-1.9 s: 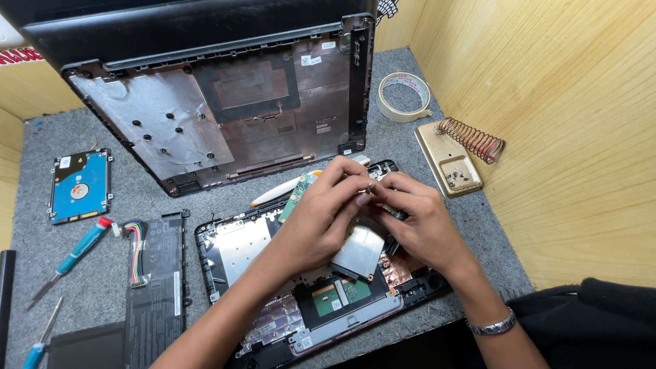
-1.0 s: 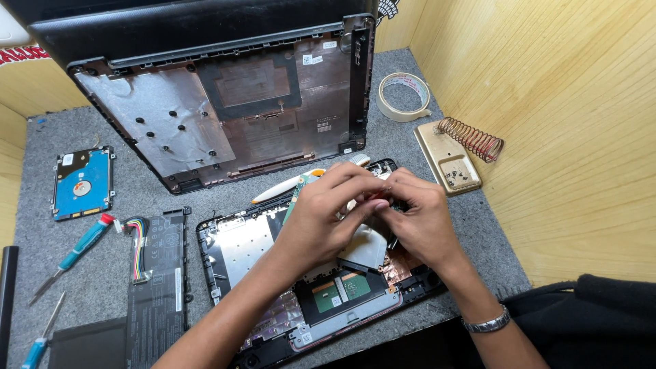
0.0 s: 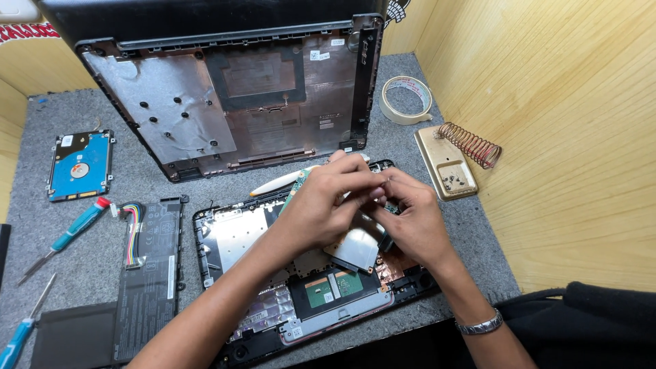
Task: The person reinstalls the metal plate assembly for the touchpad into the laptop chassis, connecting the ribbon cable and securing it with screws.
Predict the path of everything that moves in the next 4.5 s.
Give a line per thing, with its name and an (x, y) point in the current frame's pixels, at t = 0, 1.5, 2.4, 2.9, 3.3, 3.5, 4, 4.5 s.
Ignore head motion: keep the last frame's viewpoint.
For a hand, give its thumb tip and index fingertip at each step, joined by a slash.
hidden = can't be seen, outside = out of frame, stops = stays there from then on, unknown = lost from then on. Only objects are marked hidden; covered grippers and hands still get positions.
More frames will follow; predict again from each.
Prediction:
green circuit board with silver metal plate: (348, 232) (361, 211) (361, 211) (350, 217) (352, 220) (352, 221) (359, 215) (332, 207)
small red precision screwdriver: (377, 192) (374, 176) (365, 185) (362, 179) (363, 177) (362, 181) (368, 168) (387, 180)
left hand: (378, 188)/(387, 187) (379, 163)/(385, 173) (372, 171)/(377, 182) (362, 173)/(368, 182) (369, 175)/(371, 182) (370, 181)/(371, 192) (372, 159)/(372, 173) (466, 223)/(462, 220)

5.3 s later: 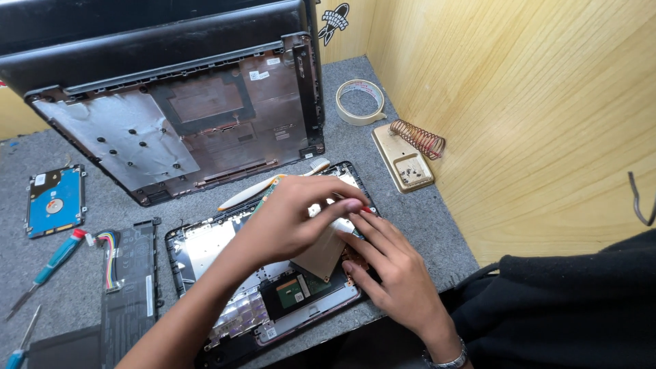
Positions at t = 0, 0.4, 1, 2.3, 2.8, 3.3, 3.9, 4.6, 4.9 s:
green circuit board with silver metal plate: (311, 242) (307, 229) (307, 228) (310, 225) stops
small red precision screwdriver: (362, 207) (279, 226) (289, 225) (291, 227) (290, 228) (294, 228) (291, 229) (292, 231) (302, 232)
left hand: (357, 205)/(364, 205) (269, 210)/(281, 221) (282, 215)/(293, 224) (280, 221)/(295, 226) (281, 224)/(297, 227) (284, 225)/(300, 226) (282, 225)/(295, 228) (286, 232)/(300, 232) (300, 238)/(305, 237)
right hand: (344, 264)/(339, 230) (343, 264)/(335, 232) (340, 265)/(334, 232) (344, 260)/(337, 230) (344, 261)/(334, 231) (327, 263)/(314, 236) (332, 263)/(314, 240) (329, 261)/(317, 239) (328, 261)/(319, 240)

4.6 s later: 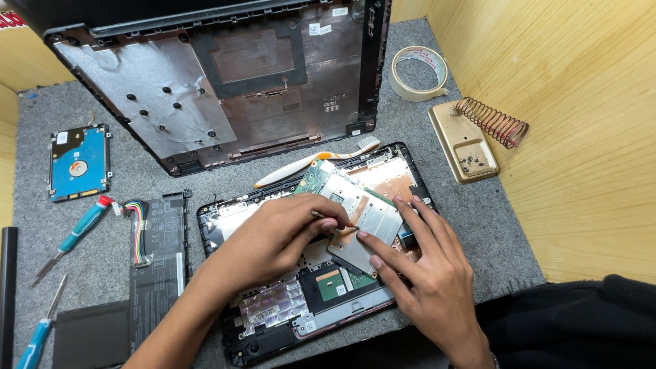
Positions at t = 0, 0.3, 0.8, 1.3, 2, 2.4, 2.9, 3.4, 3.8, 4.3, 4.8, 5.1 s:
green circuit board with silver metal plate: (353, 213) (358, 216) (360, 227) (343, 223) (356, 239) (348, 225) (356, 237) (355, 235) (361, 233) (363, 233) (359, 238) (359, 238)
small red precision screwdriver: (336, 221) (348, 224) (355, 220) (363, 215) (370, 214) (373, 208) (377, 200) (377, 214) (383, 214) (381, 223) (374, 219) (373, 226)
left hand: (331, 224)/(344, 223) (345, 231)/(350, 229) (347, 237)/(355, 230) (363, 229)/(356, 230) (375, 215)/(383, 217) (376, 226)/(390, 224) (378, 208)/(383, 206) (385, 216)/(391, 208) (381, 223)/(391, 217) (385, 222)/(396, 221) (382, 222)/(390, 220) (382, 225)/(385, 235)
right hand: (374, 258)/(361, 232) (372, 258)/(363, 233) (372, 259)/(365, 230) (359, 251)/(358, 212) (366, 226)/(361, 228) (367, 234)/(368, 236) (368, 230)/(363, 222) (367, 226)/(363, 227) (366, 227)/(363, 230) (367, 224)/(365, 233) (368, 223)/(365, 235) (367, 232)/(365, 242)

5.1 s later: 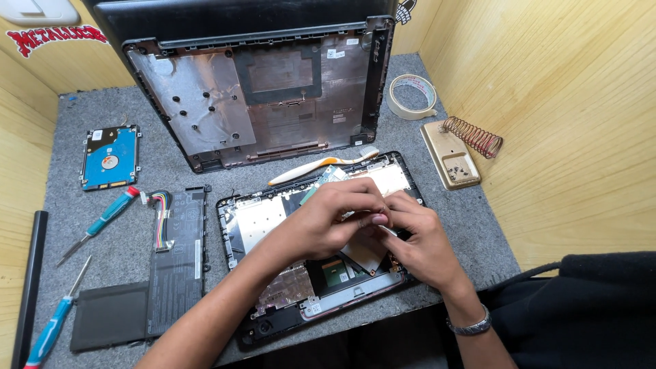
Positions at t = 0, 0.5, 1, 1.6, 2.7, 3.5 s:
green circuit board with silver metal plate: (362, 228) (362, 225) (362, 225) (356, 227) (355, 222) (386, 212)
small red precision screwdriver: (375, 213) (382, 207) (384, 204) (354, 198) (237, 197) (256, 201)
left hand: (382, 213)/(385, 221) (376, 211)/(384, 217) (386, 213)/(391, 209) (350, 183)/(363, 193) (239, 180)/(242, 187) (261, 189)/(259, 194)
right hand: (368, 223)/(367, 231) (371, 220)/(366, 223) (372, 214)/(367, 227) (364, 223)/(358, 211) (344, 257)/(353, 188) (364, 245)/(401, 182)

